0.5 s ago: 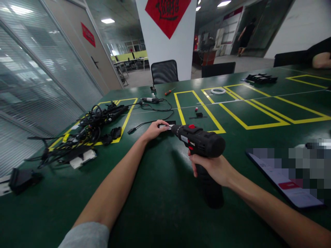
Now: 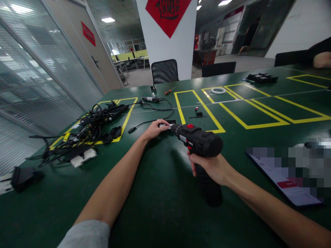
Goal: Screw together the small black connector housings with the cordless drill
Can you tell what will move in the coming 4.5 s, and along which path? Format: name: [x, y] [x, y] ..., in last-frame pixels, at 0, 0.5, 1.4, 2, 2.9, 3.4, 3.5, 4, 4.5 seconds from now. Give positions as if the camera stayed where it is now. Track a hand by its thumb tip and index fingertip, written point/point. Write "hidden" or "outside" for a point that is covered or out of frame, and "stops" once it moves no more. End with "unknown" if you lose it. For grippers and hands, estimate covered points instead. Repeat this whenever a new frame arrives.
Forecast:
right hand: [188, 158]/[188, 161] [187, 159]/[187, 160] [188, 159]/[187, 159] [187, 159]/[191, 168] [179, 159]/[179, 154] [184, 158]/[185, 159] stops

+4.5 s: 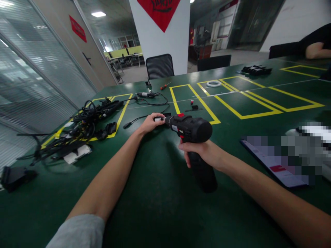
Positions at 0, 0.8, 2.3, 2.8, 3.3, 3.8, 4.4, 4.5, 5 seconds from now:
black and red cordless drill: [194, 134] [196, 129] [195, 134] [196, 134] [193, 136] [176, 147] [193, 135] stops
right hand: [178, 146]/[180, 148] [180, 145]/[182, 149] [178, 144]/[180, 149] [180, 146]/[180, 147] [176, 148]/[177, 149] [167, 162]/[169, 153] [180, 151]/[183, 155] [179, 151]/[184, 156] [177, 147]/[180, 152]

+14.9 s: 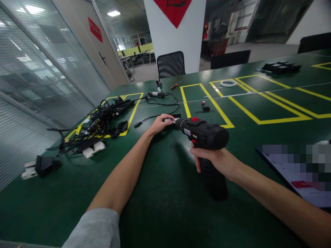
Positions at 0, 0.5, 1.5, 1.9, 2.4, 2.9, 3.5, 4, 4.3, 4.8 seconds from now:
right hand: [190, 151]/[191, 153] [189, 150]/[191, 152] [190, 149]/[188, 146] [190, 155]/[187, 152] [190, 155]/[189, 153] [190, 154]/[189, 153] [190, 155]/[189, 154] [191, 156]/[191, 156] [192, 156]/[190, 155] [190, 157]/[196, 164]

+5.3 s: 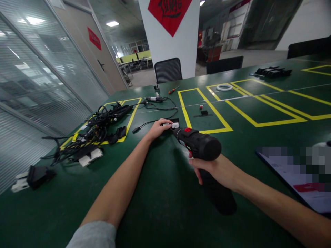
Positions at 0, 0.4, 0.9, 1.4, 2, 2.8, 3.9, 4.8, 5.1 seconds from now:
black and red cordless drill: [203, 149] [202, 149] [207, 146] [204, 145] [207, 145] [210, 147] [207, 148] stops
right hand: [188, 163]/[190, 165] [187, 162]/[187, 158] [191, 161]/[196, 167] [191, 158]/[194, 163] [192, 160]/[190, 158] [194, 163]/[192, 159] [191, 162]/[190, 163] [190, 161]/[194, 170] [190, 162]/[194, 169]

